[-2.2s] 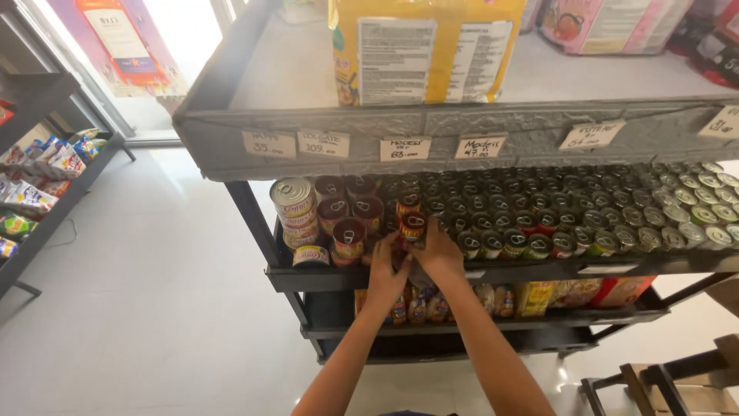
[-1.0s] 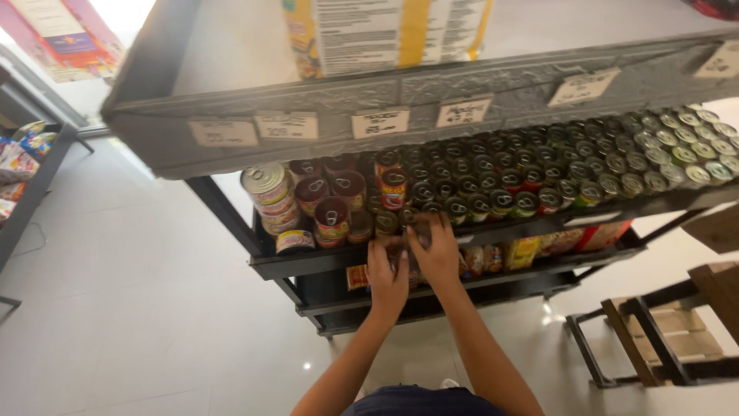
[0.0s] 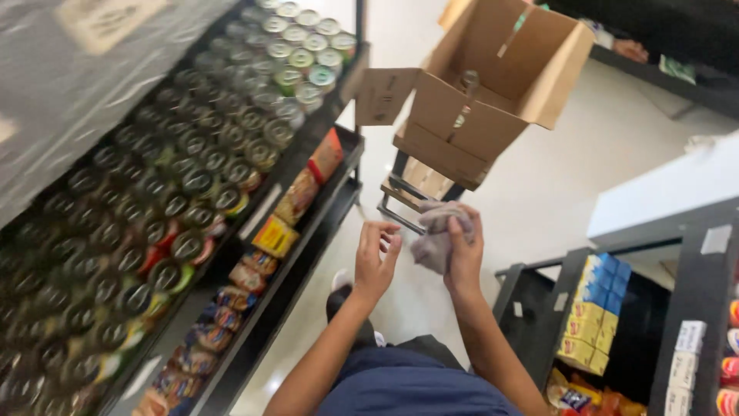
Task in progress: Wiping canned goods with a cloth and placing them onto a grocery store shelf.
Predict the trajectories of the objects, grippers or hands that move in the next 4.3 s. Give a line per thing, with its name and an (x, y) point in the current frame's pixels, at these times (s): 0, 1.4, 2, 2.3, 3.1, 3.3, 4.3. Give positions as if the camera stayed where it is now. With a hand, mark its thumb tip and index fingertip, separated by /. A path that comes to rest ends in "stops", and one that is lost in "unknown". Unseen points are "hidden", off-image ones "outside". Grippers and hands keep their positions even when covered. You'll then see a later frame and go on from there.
purple-grey cloth: (440, 237) (527, 41) (530, 43) outside (557, 64) (541, 98) (541, 242)
yellow-green 555 sardine can: hidden hidden hidden (513, 66) (560, 41) (552, 76) (510, 222)
yellow-green 555 sardine can: hidden hidden hidden (493, 75) (512, 53) (505, 61) (476, 245)
left hand: (399, 236)/(396, 230) (504, 126)/(488, 132) (491, 129)/(479, 137) (522, 46)/(517, 72) (505, 57)/(513, 46) (511, 49)/(497, 38) (503, 243)/(507, 211)
right hand: (451, 219)/(453, 208) (528, 48)/(527, 37) (530, 45)/(530, 38) outside (565, 46)/(582, 41) (559, 82)/(573, 76) (508, 249)/(541, 226)

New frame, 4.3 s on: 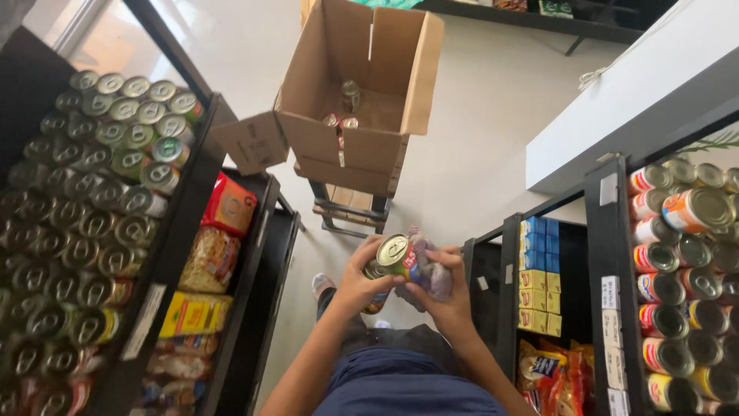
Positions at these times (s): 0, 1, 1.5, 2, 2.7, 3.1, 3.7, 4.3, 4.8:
purple-grey cloth: (433, 272) outside outside outside outside outside outside outside outside
yellow-green 555 sardine can: (401, 258) outside outside outside outside outside outside outside outside
yellow-green 555 sardine can: (376, 291) outside outside outside outside outside outside outside outside
left hand: (402, 281)/(398, 244) outside outside outside outside outside outside outside outside
right hand: (406, 287)/(428, 256) outside outside outside outside outside outside outside outside

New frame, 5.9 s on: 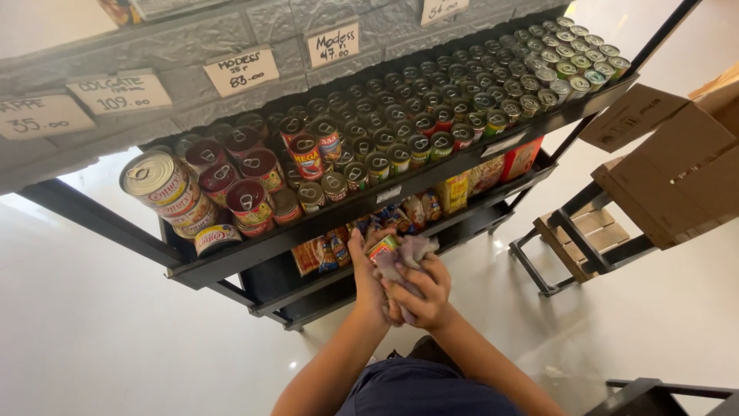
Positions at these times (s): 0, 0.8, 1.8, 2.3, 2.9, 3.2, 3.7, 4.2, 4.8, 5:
purple-grey cloth: (402, 266) (390, 276) (410, 281) (393, 240) (359, 197) (350, 193) (419, 220) (620, 231) outside outside
yellow-green 555 sardine can: (383, 250) (351, 269) (364, 250) (359, 194) (331, 153) (327, 143) (334, 152) (334, 152) hidden hidden
left hand: (352, 231)/(391, 234) (354, 286)/(346, 241) (327, 220)/(341, 208) (355, 187)/(331, 170) (310, 172)/(278, 157) (310, 170)/(283, 154) (404, 230)/(390, 217) (602, 242)/(584, 226) outside outside
right hand: (389, 293)/(385, 279) (370, 279)/(384, 256) (384, 224)/(366, 247) (357, 219)/(362, 179) (330, 172)/(346, 143) (327, 162)/(347, 149) (420, 204)/(422, 188) (671, 221)/(642, 218) outside outside

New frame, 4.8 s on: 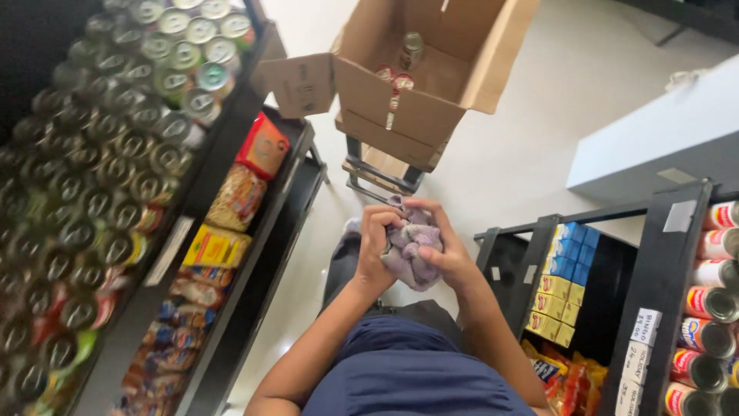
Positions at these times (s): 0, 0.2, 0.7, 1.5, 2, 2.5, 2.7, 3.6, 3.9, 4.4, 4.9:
purple-grey cloth: (410, 245) (434, 188) (498, 22) (481, 12) (479, 9) (481, 6) (480, 8) (491, 8) (494, 7) (519, 1) (524, 82)
can with plain gold lid: (411, 50) (411, 50) (411, 50) (423, 74) (440, 117) (440, 117) (440, 117) (440, 117) (440, 117) (440, 117) hidden
red Mega sardine can: hidden (381, 78) (381, 78) (381, 78) (381, 78) (402, 84) (404, 81) (427, 84) (429, 92) (449, 49) outside
red Mega sardine can: hidden (401, 83) (401, 83) hidden hidden hidden hidden hidden hidden (415, 81) (482, 72)
left hand: (414, 241)/(398, 220) (411, 175)/(403, 149) (408, 23)/(398, 6) (420, 96)/(427, 75) (412, 96)/(413, 78) (416, 98)/(412, 89) (416, 100)/(411, 93) (427, 109)/(430, 99) (428, 115)/(427, 83) (446, 77)/(435, 69) (535, 34)/(539, 23)
right hand: (419, 250)/(410, 205) (448, 184)/(437, 165) (521, 27)/(516, 3) outside outside outside outside outside outside outside (519, 60)/(550, 51)

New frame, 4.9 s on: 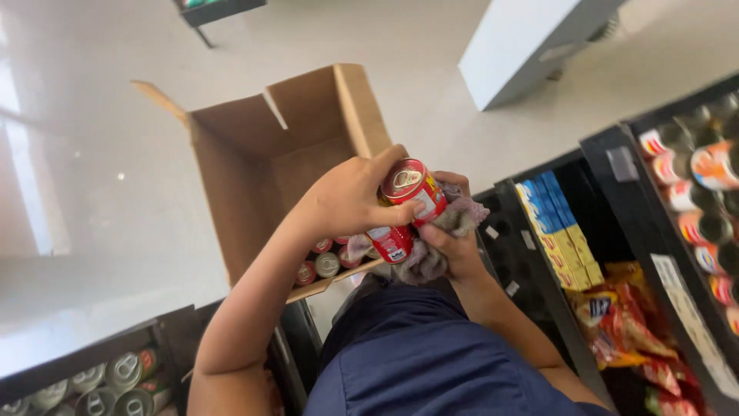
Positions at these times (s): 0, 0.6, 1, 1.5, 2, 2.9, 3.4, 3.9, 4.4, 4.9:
purple-grey cloth: (439, 237) (620, 331) outside outside outside outside outside outside outside outside
red Mega sardine can: (412, 191) (570, 276) (652, 372) outside (669, 380) (670, 373) (675, 378) (662, 371) (666, 401) outside
red Mega sardine can: (390, 240) (527, 293) (608, 394) outside (627, 405) (629, 395) (634, 401) (623, 395) outside outside
left hand: (420, 213)/(402, 165) (537, 268)/(530, 242) (624, 370)/(625, 342) (657, 399)/(654, 381) (665, 377)/(667, 368) (668, 372)/(666, 359) (673, 376)/(673, 365) (659, 371)/(655, 359) (663, 407)/(658, 372) (591, 405)/(591, 387)
right hand: (421, 232)/(431, 176) (579, 312)/(618, 310) outside/(718, 412) outside outside outside outside outside outside outside

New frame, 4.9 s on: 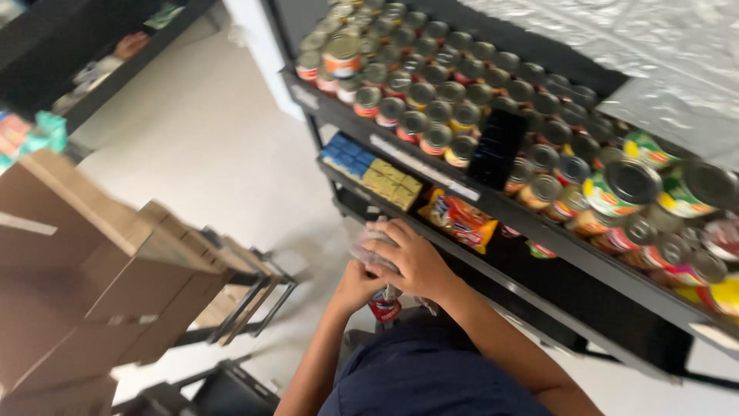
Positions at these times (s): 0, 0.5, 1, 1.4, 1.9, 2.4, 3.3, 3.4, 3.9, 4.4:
purple-grey cloth: (375, 248) (336, 378) outside outside outside outside outside outside outside outside
red Mega sardine can: (379, 268) (340, 379) outside outside outside outside outside outside outside outside
red Mega sardine can: (385, 306) (367, 411) outside outside outside outside outside outside outside outside
left hand: (387, 277)/(385, 264) (357, 381)/(355, 370) outside outside outside outside outside outside outside outside
right hand: (371, 267)/(364, 242) (299, 368)/(298, 372) outside outside outside outside outside outside outside outside

